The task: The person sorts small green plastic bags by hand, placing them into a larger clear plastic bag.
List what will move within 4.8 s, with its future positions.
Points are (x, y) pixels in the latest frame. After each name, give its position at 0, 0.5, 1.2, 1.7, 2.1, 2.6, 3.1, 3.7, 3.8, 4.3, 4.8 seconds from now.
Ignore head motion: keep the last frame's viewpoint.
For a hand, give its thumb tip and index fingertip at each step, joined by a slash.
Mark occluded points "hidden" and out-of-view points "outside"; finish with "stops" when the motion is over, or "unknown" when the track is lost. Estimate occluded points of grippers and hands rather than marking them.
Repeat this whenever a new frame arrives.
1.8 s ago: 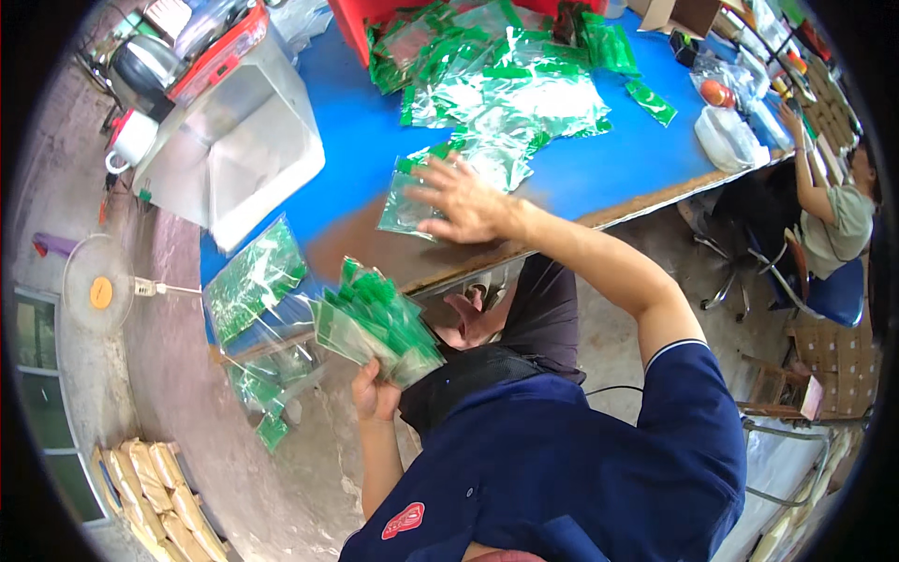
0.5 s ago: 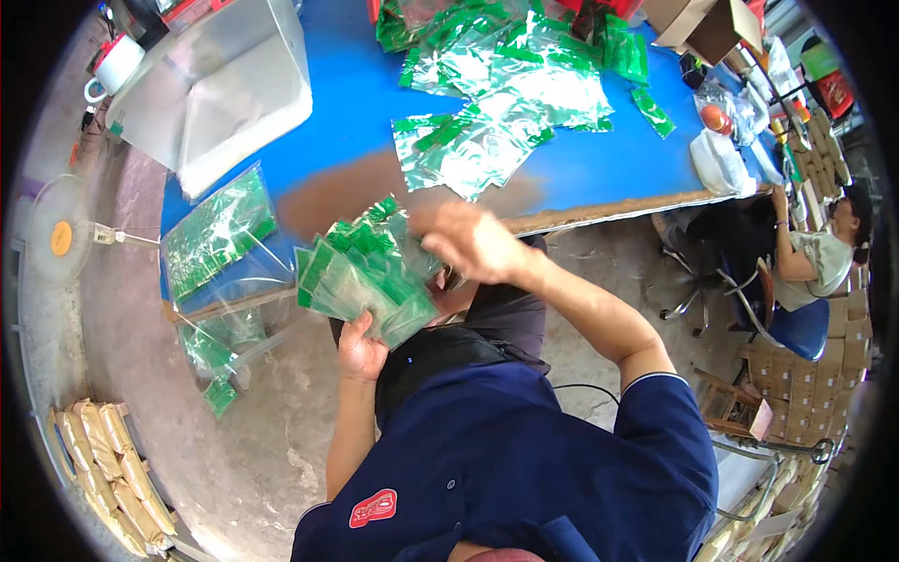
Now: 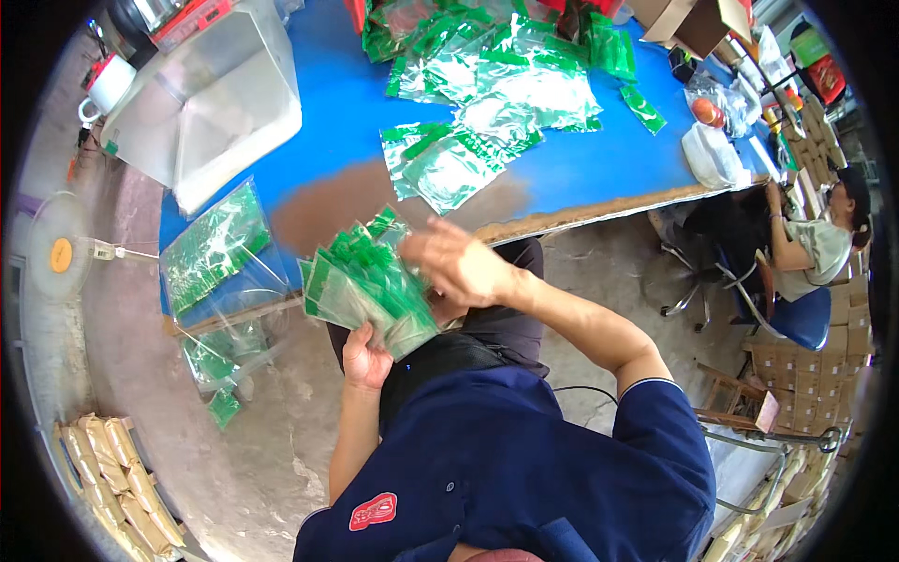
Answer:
stack of small green plastic bags: (368, 288) (367, 289) (370, 298) (355, 297) (359, 294) (329, 185) (348, 197) (342, 188) (348, 194) (351, 225) (363, 246)
small green-topped plastic bag: (410, 155) (410, 155) (410, 155) (439, 145) hidden hidden hidden hidden hidden hidden hidden
left hand: (364, 325)/(371, 294) (363, 330)/(369, 299) (369, 333)/(376, 300) (356, 337)/(357, 302) (363, 333)/(361, 301) (351, 245)/(338, 217) (364, 244)/(331, 174) (368, 232)/(313, 167) (373, 234)/(317, 167) (378, 270)/(365, 221) (261, 285)/(311, 212)
right hand: (426, 274)/(411, 240) (440, 211)/(449, 176) (412, 246)/(409, 224) (443, 167)/(455, 160) (409, 204)/(419, 182) (383, 241)/(396, 101) (375, 245)/(377, 154) (366, 230)/(372, 163) (370, 238)/(374, 168) (389, 251)/(397, 210) (394, 244)/(379, 227)

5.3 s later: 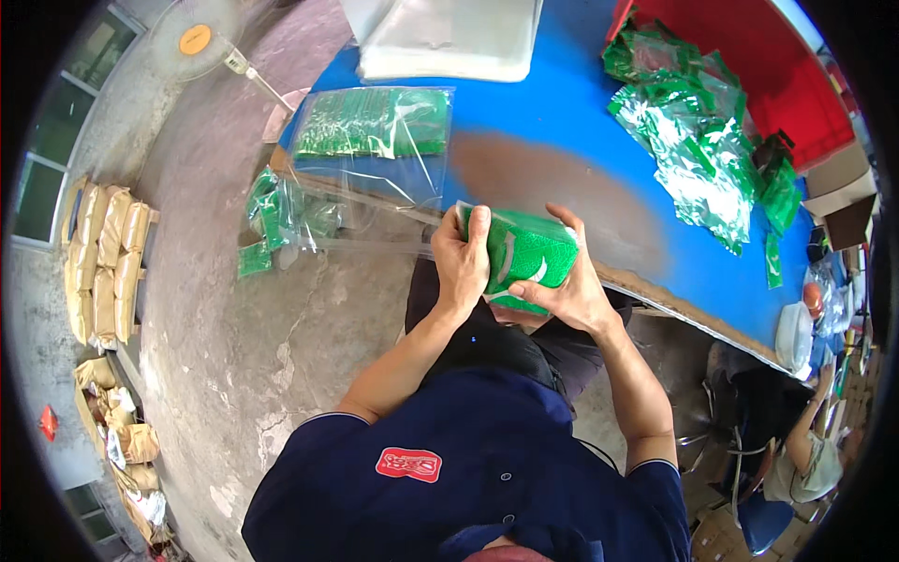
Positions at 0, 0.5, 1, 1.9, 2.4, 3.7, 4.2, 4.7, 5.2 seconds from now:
stack of small green plastic bags: (520, 253) (591, 174) (626, 170) (579, 141) (509, 144) hidden hidden hidden hidden
large clear plastic bag: (372, 148) (372, 148) (414, 152) (473, 170) (470, 169) (516, 196) (490, 198) (394, 136) (394, 136)
pile of loose green plastic bags: (688, 148) (688, 148) (688, 148) (688, 148) (688, 148) (688, 148) (687, 155) (640, 162) (633, 158)
left hand: (483, 208)/(484, 221) (359, 223)/(356, 187) (429, 190)/(430, 175) (570, 154)/(563, 147) (593, 165)/(584, 155) (453, 176)/(468, 112) (454, 201)/(493, 158) (444, 216)/(449, 203) (501, 256)/(505, 249)
right hand: (515, 288)/(555, 201) (575, 202)/(648, 174) (638, 188)/(658, 169) (558, 160)/(582, 130) (550, 158)/(535, 153) (528, 239)/(538, 216) (665, 158)/(704, 152) (614, 154)/(648, 133) (587, 236)/(619, 204)

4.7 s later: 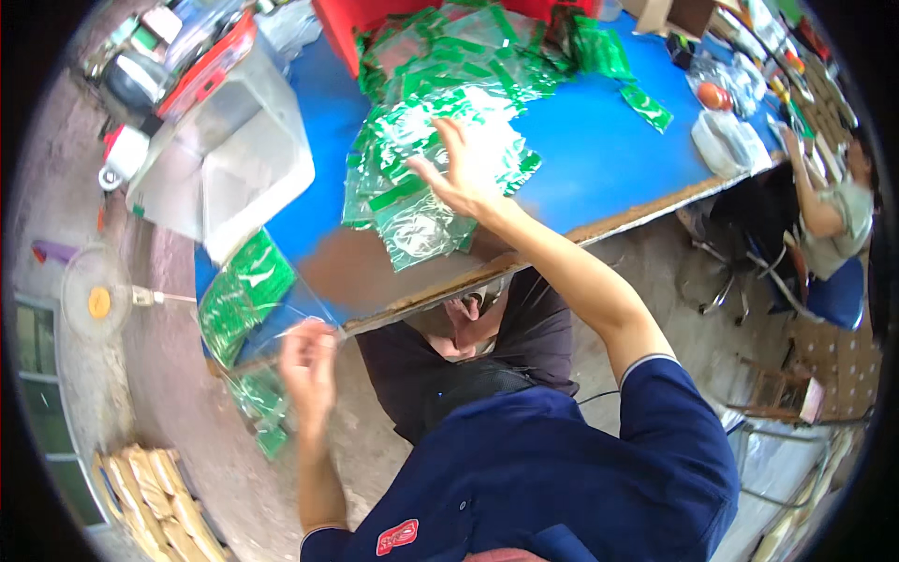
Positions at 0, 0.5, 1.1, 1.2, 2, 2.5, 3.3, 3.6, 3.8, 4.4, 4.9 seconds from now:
stack of small green plastic bags: hidden (389, 304) (398, 314) (397, 306) (404, 322) (395, 325) (384, 359) (392, 322) (383, 351) (380, 329) (373, 350)
left hand: (329, 335)/(326, 323) (398, 326)/(401, 316) (410, 331)/(407, 317) (413, 331)/(410, 316) (420, 344)/(419, 325) (413, 346)/(413, 324) (406, 383)/(397, 348) (407, 353)/(394, 325) (397, 379)/(392, 346) (396, 356)/(392, 331) (382, 376)/(384, 344)
right hand: (411, 177)/(432, 126) (444, 259)/(452, 208) (445, 304)/(432, 283) (446, 296)/(433, 277) (460, 268)/(448, 244) (450, 243)/(447, 191) (468, 305)/(440, 285) (424, 261)/(432, 231) (446, 297)/(431, 259) (431, 301)/(411, 277) (444, 295)/(429, 275)

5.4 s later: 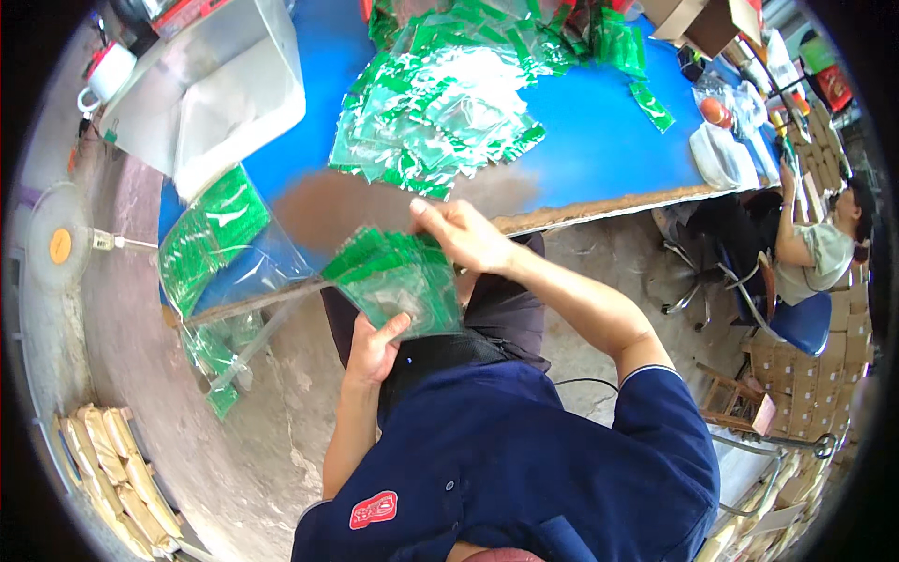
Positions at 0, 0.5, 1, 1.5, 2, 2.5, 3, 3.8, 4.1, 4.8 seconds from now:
stack of small green plastic bags: (396, 281) (369, 272) (369, 273) (364, 279) (365, 282) (355, 286) (355, 273) (369, 275) stops
left hand: (404, 315)/(398, 285) (373, 307)/(373, 280) (375, 310)/(373, 281) (370, 310)/(367, 283) (370, 321)/(372, 290) (357, 327)/(363, 289) (363, 313)/(359, 283) (371, 318)/(365, 284) (367, 334)/(371, 294) (372, 327)/(376, 290)
right hand: (417, 203)/(423, 220) (438, 188)/(440, 159) (430, 190)/(429, 167) (412, 226)/(410, 210) (439, 237)/(439, 193) (432, 247)/(412, 203) (424, 180)/(432, 156) (424, 186)/(422, 171) (419, 254)/(414, 228) (443, 202)/(450, 158)

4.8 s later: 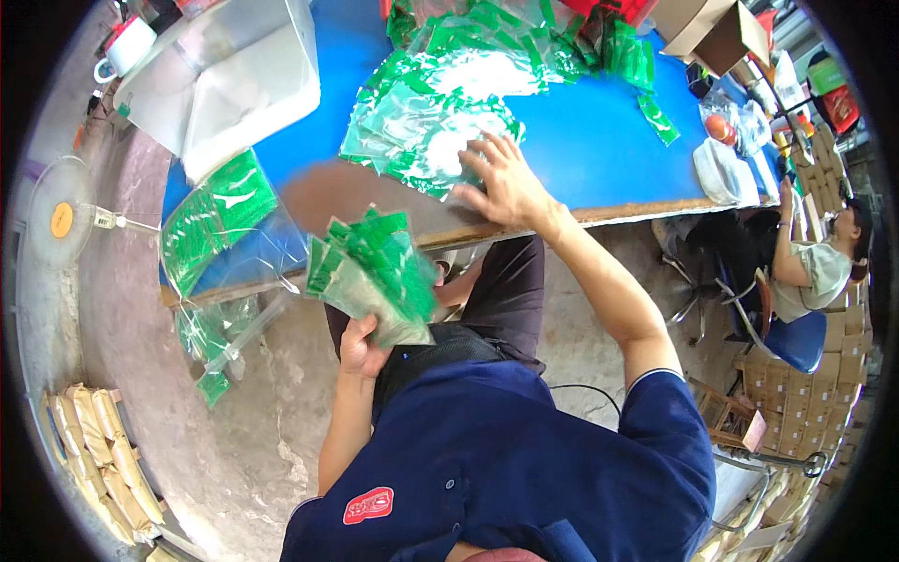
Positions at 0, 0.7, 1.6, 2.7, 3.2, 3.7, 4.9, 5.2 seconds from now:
stack of small green plastic bags: (372, 274) (354, 264) (362, 275) (356, 269) (343, 244) (340, 183) (346, 201) (347, 230)
left hand: (371, 319)/(377, 284) (363, 303)/(369, 277) (361, 323)/(360, 288) (365, 309)/(364, 276) (362, 291)/(352, 248) (355, 225)/(309, 158) (361, 241)/(308, 182) (381, 255)/(337, 199)
right hand: (450, 199)/(459, 156) (392, 318)/(389, 275) (419, 215)/(424, 182) (418, 184)/(420, 162) (382, 267)/(401, 161) (355, 223)/(365, 144) (365, 225)/(372, 169) (370, 271)/(332, 162)

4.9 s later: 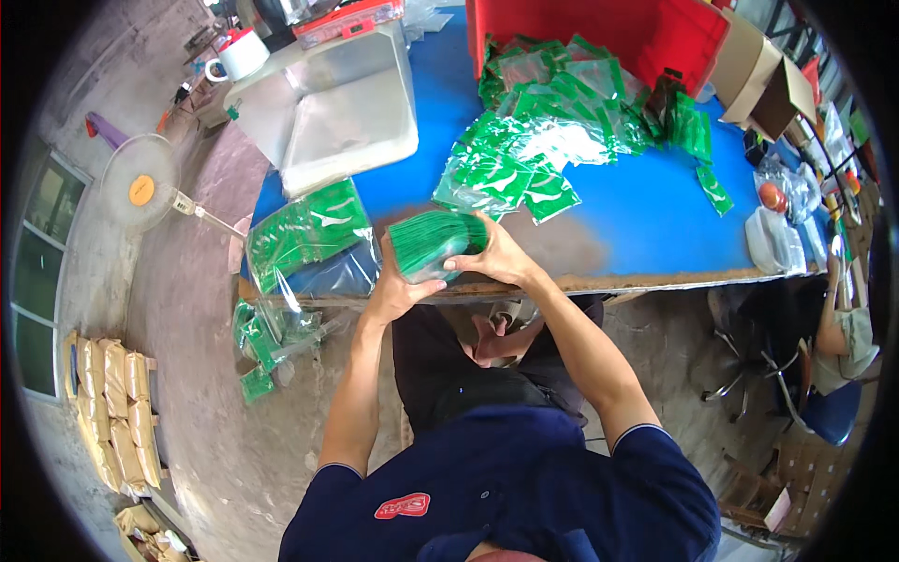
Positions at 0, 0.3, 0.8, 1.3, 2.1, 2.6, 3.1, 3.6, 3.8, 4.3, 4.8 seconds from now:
large clear plastic bag: (315, 246) (315, 246) (315, 246) (315, 246) (347, 249) (382, 238) (376, 265) (389, 248) (393, 259) (402, 265) (386, 266)
stack of small green plastic bags: (435, 243) (437, 267) (446, 322) (447, 312) (425, 306) (382, 265) (371, 252) (370, 250) hidden hidden hidden
left hand: (444, 280)/(405, 220) (461, 294)/(430, 239) (394, 314)/(391, 282) (316, 324)/(320, 280) (370, 253)/(366, 250) (384, 238)/(382, 237) (322, 222)/(315, 204) (331, 259)/(330, 228) (334, 258)/(326, 228) (360, 241)/(361, 204) (344, 229)/(338, 191)
right hand: (451, 266)/(461, 219) (451, 305)/(437, 207) (442, 348)/(436, 295) (457, 280)/(444, 286) (408, 280)/(408, 288) (334, 235)/(334, 254) (392, 218)/(377, 227) (367, 212)/(346, 236) (390, 222)/(402, 246) (436, 232)/(437, 226) (408, 314)/(397, 316)

